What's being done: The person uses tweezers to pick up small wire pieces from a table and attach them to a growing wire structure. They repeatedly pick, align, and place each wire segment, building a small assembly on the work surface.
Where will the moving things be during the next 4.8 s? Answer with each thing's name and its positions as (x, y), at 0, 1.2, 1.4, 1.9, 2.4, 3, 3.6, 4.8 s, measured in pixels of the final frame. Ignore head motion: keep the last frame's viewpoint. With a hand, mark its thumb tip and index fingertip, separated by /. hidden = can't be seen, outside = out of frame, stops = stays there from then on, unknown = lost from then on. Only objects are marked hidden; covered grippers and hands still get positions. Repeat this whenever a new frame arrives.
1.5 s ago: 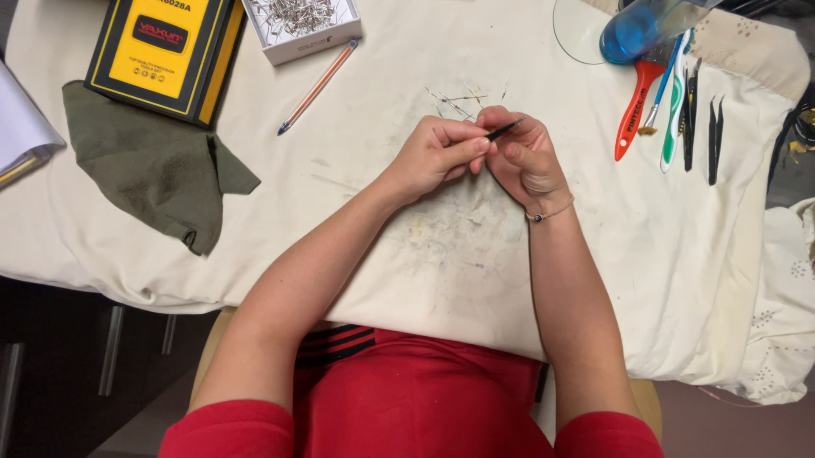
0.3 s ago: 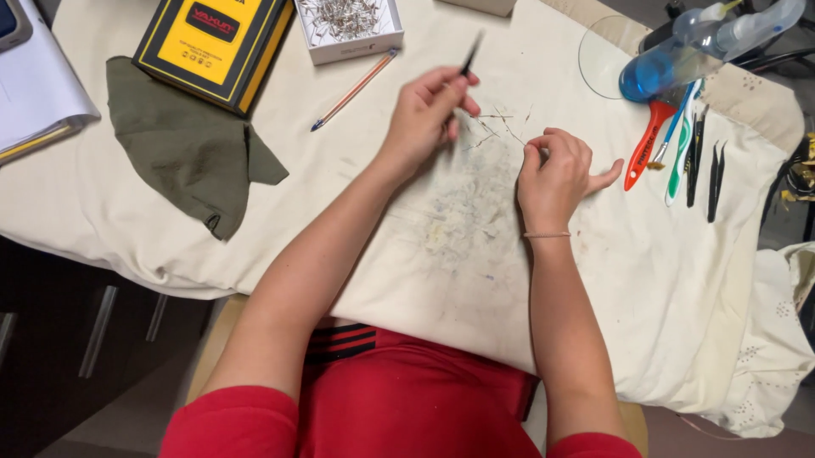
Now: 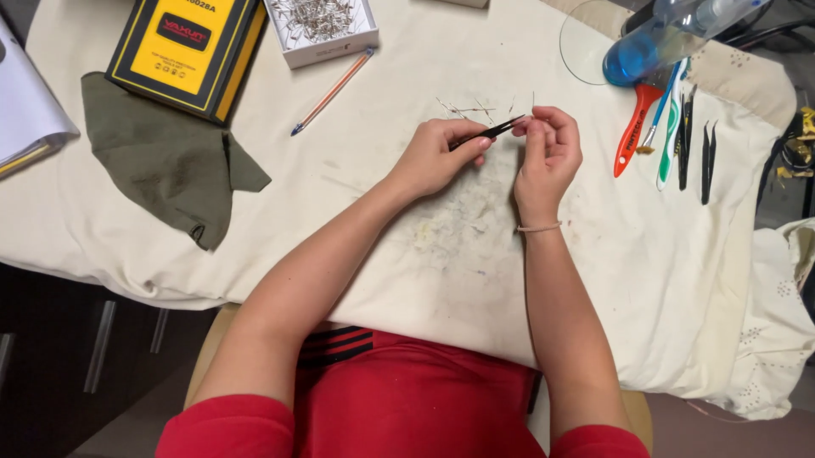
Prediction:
black tweezers: (485, 134) (490, 135) (491, 136) (495, 146) (497, 147) (501, 150) (502, 150) (342, 34)
small wire piece: (532, 112) (519, 123) (518, 124) (518, 139) (520, 141) (522, 143) (525, 143) (331, 4)
left hand: (487, 141)/(497, 134) (480, 142)/(489, 141) (483, 143)/(493, 144) (487, 153)/(498, 153) (490, 155)/(500, 153) (492, 157)/(503, 155) (494, 158)/(505, 156) (335, 26)/(347, 28)
right hand: (536, 122)/(538, 111) (521, 131)/(530, 121) (534, 132)/(530, 112) (525, 154)/(510, 118) (520, 153)/(499, 132) (527, 147)/(500, 140) (502, 163)/(501, 139) (495, 155)/(497, 135)

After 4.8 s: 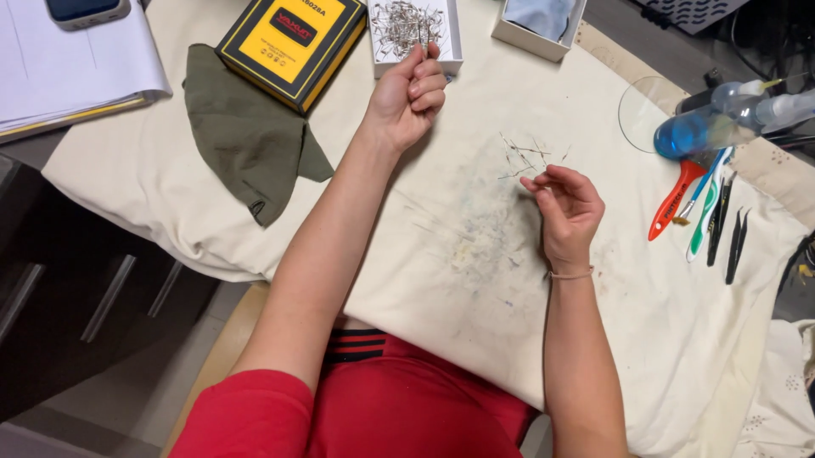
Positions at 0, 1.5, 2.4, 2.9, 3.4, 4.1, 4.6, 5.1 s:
black tweezers: (424, 53) (540, 164) (550, 182) (552, 182) (553, 180) (554, 183) (515, 97) (416, 54)
small wire piece: hidden (568, 158) (577, 180) (579, 179) (578, 176) (582, 180) (533, 73) hidden
left hand: (419, 45)/(431, 49) (529, 170)/(537, 171) (543, 187)/(546, 196) (543, 185)/(545, 195) (544, 184)/(545, 194) (548, 188)/(548, 198) (510, 107)/(519, 118) (411, 39)/(428, 40)
right hand: (542, 189)/(549, 171) (571, 167)/(572, 163) (580, 194)/(570, 160) (585, 189)/(564, 167) (576, 186)/(563, 166) (562, 189)/(564, 172) (576, 181)/(576, 157) (564, 186)/(562, 157)

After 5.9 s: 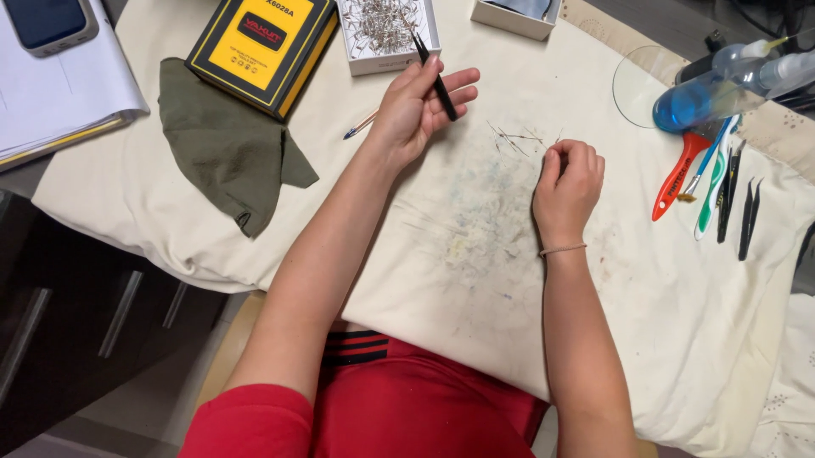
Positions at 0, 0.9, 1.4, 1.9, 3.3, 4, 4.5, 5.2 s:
black tweezers: (434, 76) (528, 148) (530, 147) (531, 149) (543, 172) (549, 178) (553, 175) (445, 66)
small wire piece: hidden (574, 131) (558, 138) (559, 140) (561, 170) (571, 174) (580, 169) (450, 25)
left hand: (438, 58)/(433, 72) (526, 153)/(532, 152) (522, 149)/(527, 162) (522, 152)/(526, 169) (535, 176)/(535, 193) (541, 182)/(542, 200) (544, 180)/(546, 198) (447, 71)/(456, 76)
right hand: (557, 156)/(552, 157) (571, 149)/(571, 142) (565, 151)/(558, 142) (564, 154)/(558, 145) (557, 186)/(546, 154) (567, 194)/(549, 169) (554, 183)/(552, 167) (547, 176)/(546, 159)

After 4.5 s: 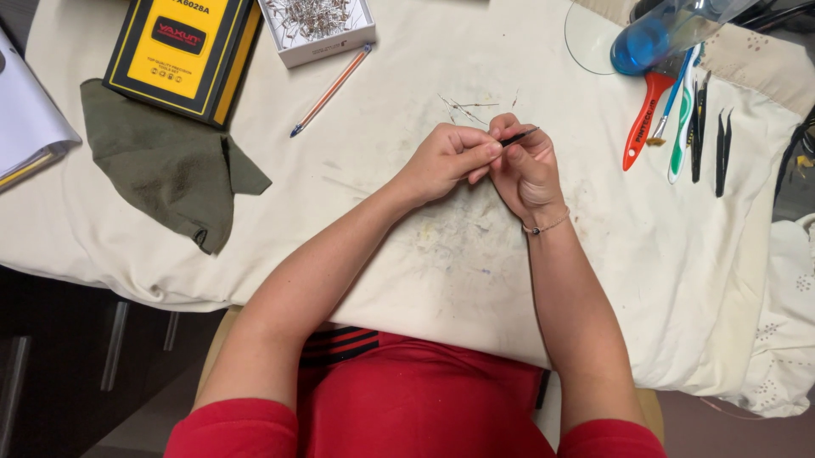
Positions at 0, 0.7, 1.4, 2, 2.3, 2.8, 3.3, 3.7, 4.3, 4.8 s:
black tweezers: (508, 141) (381, 42) (336, 41) (449, 88) (463, 111) (471, 117) (484, 130) (485, 133) (489, 138) (494, 145)
small wire piece: (534, 130) outside hidden hidden hidden hidden hidden hidden hidden hidden
small wire piece: hidden hidden hidden (488, 111) (502, 99) (498, 106) (509, 125) (507, 129) (510, 132) (512, 140)
left hand: (499, 147)/(505, 166) (383, 47)/(394, 50) (319, 13)/(342, 12) (447, 95)/(453, 105) (458, 119)/(470, 110) (460, 122)/(471, 124) (478, 135)/(486, 139) (477, 138)/(485, 144) (480, 141)/(488, 146) (486, 149)/(492, 154)
right hand: (509, 149)/(505, 132) (502, 142)/(499, 124) (466, 134)/(475, 134) (490, 116)/(489, 118) (507, 116)/(505, 111) (501, 120)/(499, 114) (513, 137)/(507, 100) (505, 148)/(503, 105) (492, 148)/(506, 117) (485, 159)/(506, 127)

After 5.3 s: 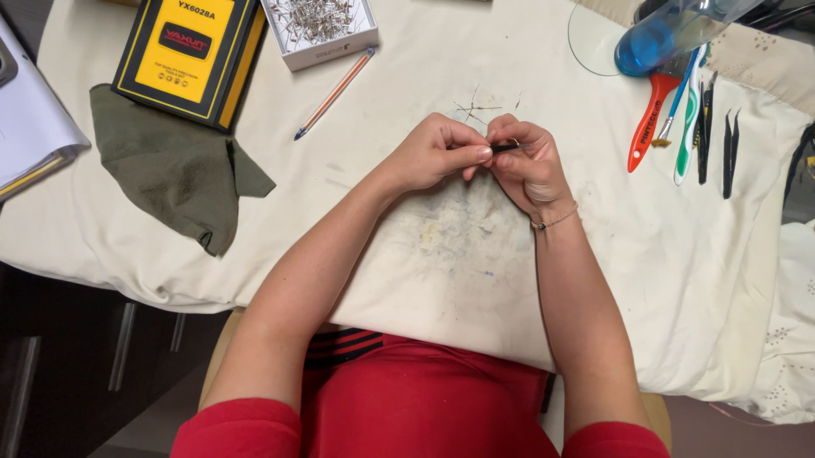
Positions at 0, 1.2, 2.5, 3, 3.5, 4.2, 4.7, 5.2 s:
black tweezers: (498, 149) (351, 19) (474, 116) (473, 120) (477, 119) (488, 133) stops
small wire piece: (517, 144) outside hidden hidden hidden hidden hidden hidden
small wire piece: hidden hidden (526, 96) (507, 107) (508, 106) (511, 129) stops
left hand: (490, 153)/(497, 158) (352, 29)/(359, 25) (469, 122)/(477, 104) (467, 124)/(478, 115) (469, 125)/(481, 123) (478, 140)/(489, 142) stops
right hand: (487, 169)/(495, 135) (509, 143)/(505, 110) (538, 108)/(536, 108) (520, 122)/(515, 119) (520, 118)/(513, 115) (520, 136)/(510, 109) (517, 147)/(508, 102) (511, 143)/(498, 112)

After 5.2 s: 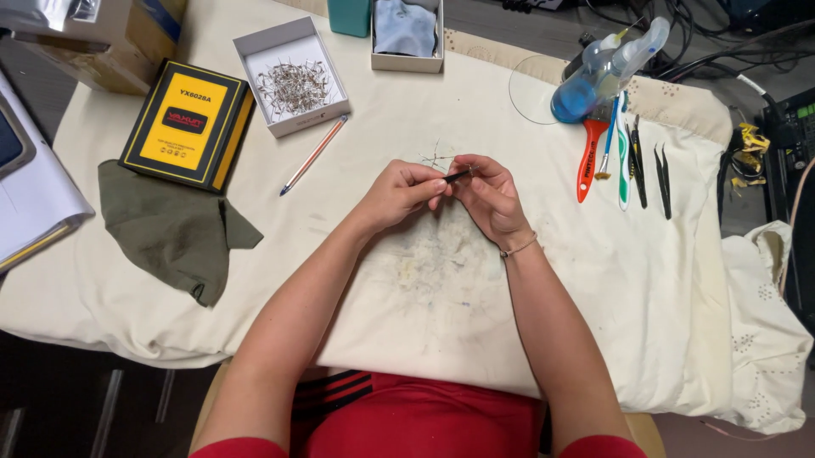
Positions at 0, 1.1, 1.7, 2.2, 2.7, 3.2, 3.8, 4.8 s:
black tweezers: (451, 178) (455, 182) (456, 186) (381, 118) (322, 113) (410, 135) (434, 153) (440, 166)
small wire piece: (471, 170) (471, 176) (473, 178) (389, 86) hidden hidden hidden hidden
small wire piece: hidden hidden hidden hidden hidden (438, 170) (471, 148) (465, 153)
left hand: (445, 184)/(455, 184) (447, 189)/(455, 190) (449, 191)/(459, 190) (381, 128)/(389, 130) (316, 109)/(334, 99) (408, 145)/(421, 151) (429, 164)/(437, 164) (434, 175)/(443, 175)
right hand: (471, 182)/(457, 156) (454, 200)/(454, 171) (454, 195)/(456, 177) (458, 193)/(456, 149) (435, 185)/(446, 162) (441, 177)/(450, 166) (479, 162)/(477, 146) (477, 160)/(476, 157)

